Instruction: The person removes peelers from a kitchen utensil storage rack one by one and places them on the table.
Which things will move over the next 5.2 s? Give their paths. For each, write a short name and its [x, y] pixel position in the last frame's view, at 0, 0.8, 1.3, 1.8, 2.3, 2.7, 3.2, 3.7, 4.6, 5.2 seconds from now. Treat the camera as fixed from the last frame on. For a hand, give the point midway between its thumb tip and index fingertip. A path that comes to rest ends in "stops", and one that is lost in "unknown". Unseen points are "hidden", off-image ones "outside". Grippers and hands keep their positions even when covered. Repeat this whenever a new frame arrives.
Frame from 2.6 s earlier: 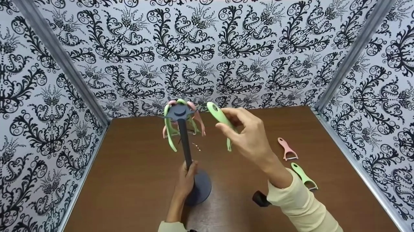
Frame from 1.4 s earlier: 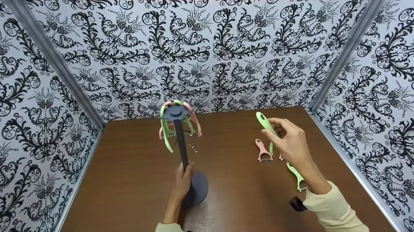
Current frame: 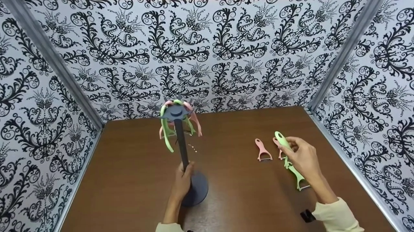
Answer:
green peeler: [285, 146] [282, 155] [280, 163] [278, 170] [276, 174] [276, 175] [276, 175] [275, 175] [275, 174] [276, 178]
right hand: [283, 145] [281, 153] [279, 162] [276, 168] [275, 173] [274, 173] [273, 175] [273, 174] [273, 173] [268, 162]

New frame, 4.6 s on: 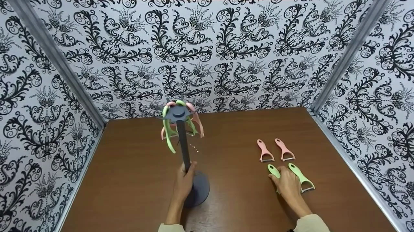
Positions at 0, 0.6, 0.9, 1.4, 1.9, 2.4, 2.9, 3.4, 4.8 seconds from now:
right hand: [275, 174] [270, 163] [263, 153] [248, 139] [236, 130] [223, 128] [212, 126] [206, 122] [199, 127]

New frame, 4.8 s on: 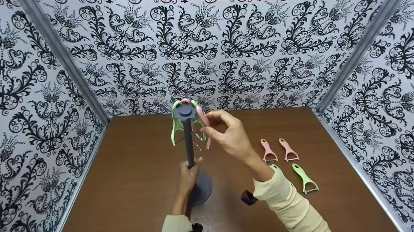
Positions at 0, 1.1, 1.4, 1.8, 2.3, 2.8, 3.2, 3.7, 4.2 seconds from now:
pink peeler: [206, 124] [212, 126] [212, 125] [216, 125] [220, 124] [223, 124] [235, 123] [256, 122] [265, 123]
right hand: [203, 125] [209, 130] [208, 130] [211, 127] [215, 126] [219, 126] [231, 125] [252, 125] [261, 125]

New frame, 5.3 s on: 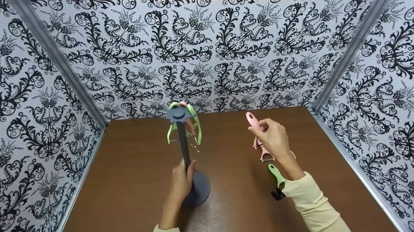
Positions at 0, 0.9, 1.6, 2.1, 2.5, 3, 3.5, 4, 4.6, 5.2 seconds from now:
pink peeler: [256, 128] [248, 137] [244, 143] [242, 146] [242, 149] stops
right hand: [254, 129] [247, 137] [243, 144] [242, 149] [241, 151] [242, 152] [242, 151] [243, 149] [241, 131] [227, 122]

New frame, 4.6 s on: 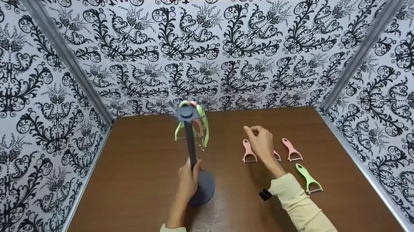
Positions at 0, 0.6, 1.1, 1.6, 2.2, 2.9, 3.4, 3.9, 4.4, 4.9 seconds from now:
green peeler: [205, 122] [205, 122] [205, 122] [205, 122] [205, 122] [205, 125] [205, 127] [204, 127] [208, 128] [213, 128]
right hand: [248, 131] [234, 122] [221, 123] [216, 124] [208, 125] [205, 129] [202, 133] [202, 133] [206, 134] [212, 135]

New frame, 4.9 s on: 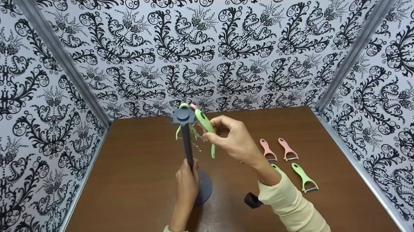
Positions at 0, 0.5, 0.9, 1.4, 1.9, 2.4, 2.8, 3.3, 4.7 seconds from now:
green peeler: [209, 128] [213, 128] [214, 128] [215, 127] [221, 124] [240, 122] [253, 124] [264, 129] [265, 149]
right hand: [207, 135] [209, 134] [211, 133] [212, 131] [218, 129] [237, 127] [251, 129] [262, 132] [262, 151]

